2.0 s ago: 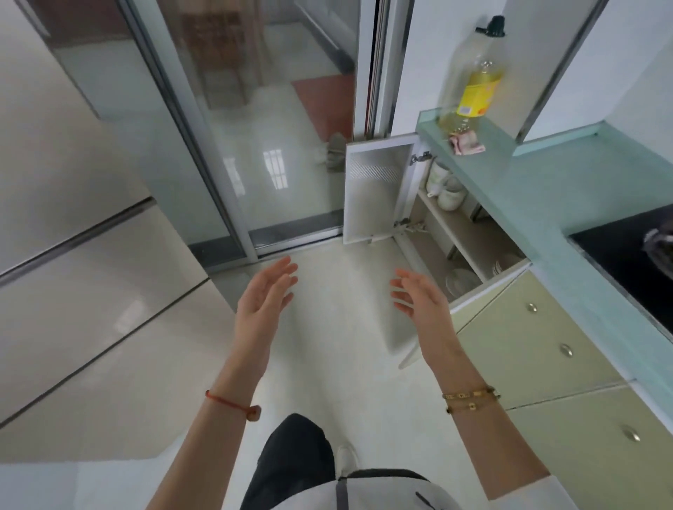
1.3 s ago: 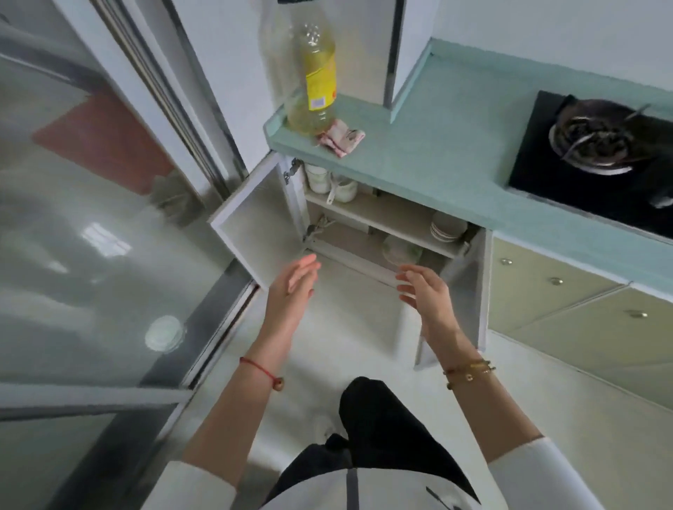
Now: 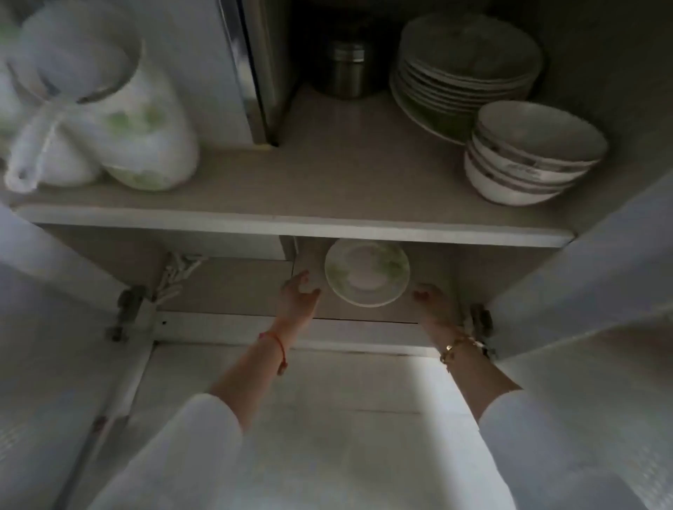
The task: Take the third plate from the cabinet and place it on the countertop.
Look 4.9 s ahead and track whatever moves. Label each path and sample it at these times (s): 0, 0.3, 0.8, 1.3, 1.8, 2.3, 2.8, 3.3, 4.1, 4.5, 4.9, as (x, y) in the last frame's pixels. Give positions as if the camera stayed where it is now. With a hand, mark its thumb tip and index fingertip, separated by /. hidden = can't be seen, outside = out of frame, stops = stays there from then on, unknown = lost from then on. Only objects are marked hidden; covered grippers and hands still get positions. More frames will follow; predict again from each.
white plate with green leaf pattern: (367, 271) (366, 270) (367, 270) (368, 277) (361, 336) hidden hidden hidden hidden hidden hidden
left hand: (319, 291)/(308, 273) (332, 277)/(330, 270) (340, 278)/(336, 273) (327, 283)/(331, 274) (288, 339)/(280, 316) unknown
right hand: (417, 298)/(413, 301) (409, 281)/(407, 280) (403, 281)/(403, 276) (402, 278)/(406, 285) (422, 335)/(434, 330) unknown

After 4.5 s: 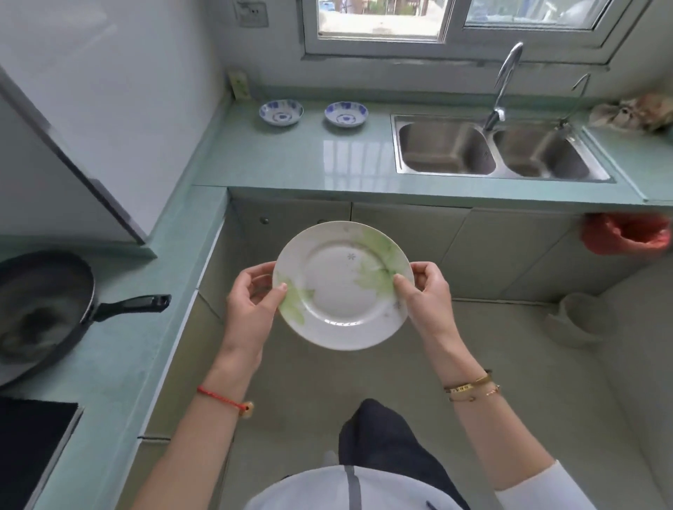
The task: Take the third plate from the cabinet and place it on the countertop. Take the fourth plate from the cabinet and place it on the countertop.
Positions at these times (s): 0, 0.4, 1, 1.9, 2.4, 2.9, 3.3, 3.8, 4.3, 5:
white plate with green leaf pattern: (343, 285) (331, 181) (284, 133) (265, 150) (267, 150) (267, 150) (267, 150) hidden hidden hidden
left hand: (283, 287)/(278, 267) (290, 182)/(284, 169) (258, 142)/(250, 133) (242, 154)/(239, 146) (231, 151)/(226, 146) (215, 156)/(204, 152) (263, 249)/(242, 254) outside outside unknown
right hand: (398, 276)/(402, 270) (371, 174)/(372, 170) (312, 126)/(317, 126) (289, 148)/(293, 147) (294, 142)/(298, 144) (257, 124)/(252, 129) (255, 197)/(249, 206) (384, 494)/outside outside unknown

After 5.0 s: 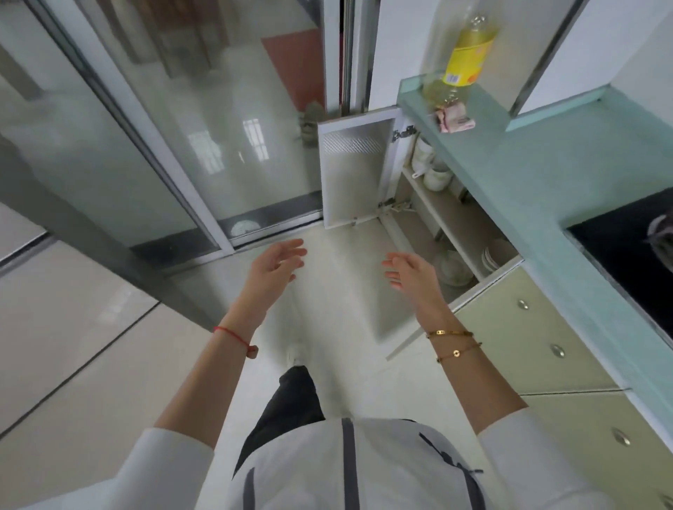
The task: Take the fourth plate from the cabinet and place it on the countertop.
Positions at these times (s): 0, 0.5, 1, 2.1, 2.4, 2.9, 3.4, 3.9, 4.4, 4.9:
white plate with green leaf pattern: (454, 268) (454, 268) (454, 268) (451, 267) (451, 267) (433, 263) (412, 238) (440, 187) (466, 259) outside
left hand: (296, 260)/(303, 245) (346, 168)/(355, 166) (404, 182)/(412, 184) (437, 256)/(439, 252) (435, 258)/(443, 256) (417, 256)/(426, 253) (391, 230)/(404, 223) (415, 176)/(438, 165) (456, 229)/(498, 231) (534, 466)/outside
right hand: (396, 261)/(388, 258) (402, 199)/(398, 199) (438, 220)/(432, 226) (457, 284)/(458, 286) (457, 280)/(464, 282) (436, 277)/(444, 282) (417, 259)/(427, 262) (443, 223)/(460, 224) (441, 306)/(463, 322) outside

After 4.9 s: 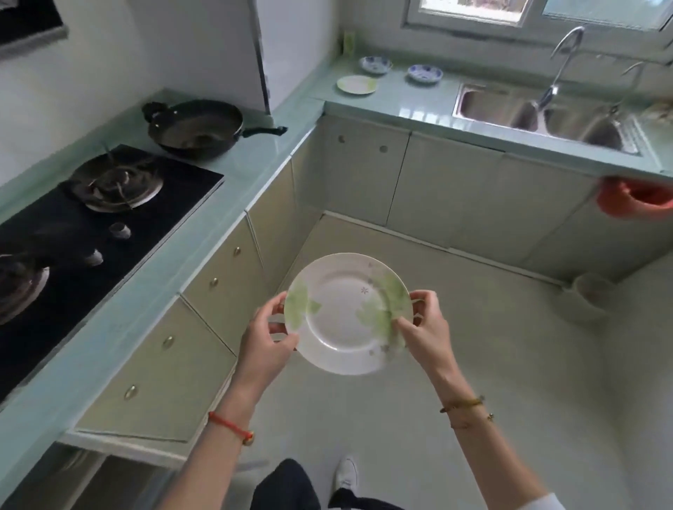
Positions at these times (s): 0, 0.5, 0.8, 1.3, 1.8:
white plate with green leaf pattern: (348, 313) (382, 187) (388, 126) (409, 83) (415, 72)
left hand: (293, 337)/(290, 295) (340, 199)/(340, 172) (352, 137)/(355, 116) (381, 95)/(382, 79) (394, 82)/(391, 74)
right hand: (397, 320)/(404, 302) (417, 203)/(425, 192) (417, 143)/(425, 135) (431, 98)/(437, 92) (432, 82)/(437, 79)

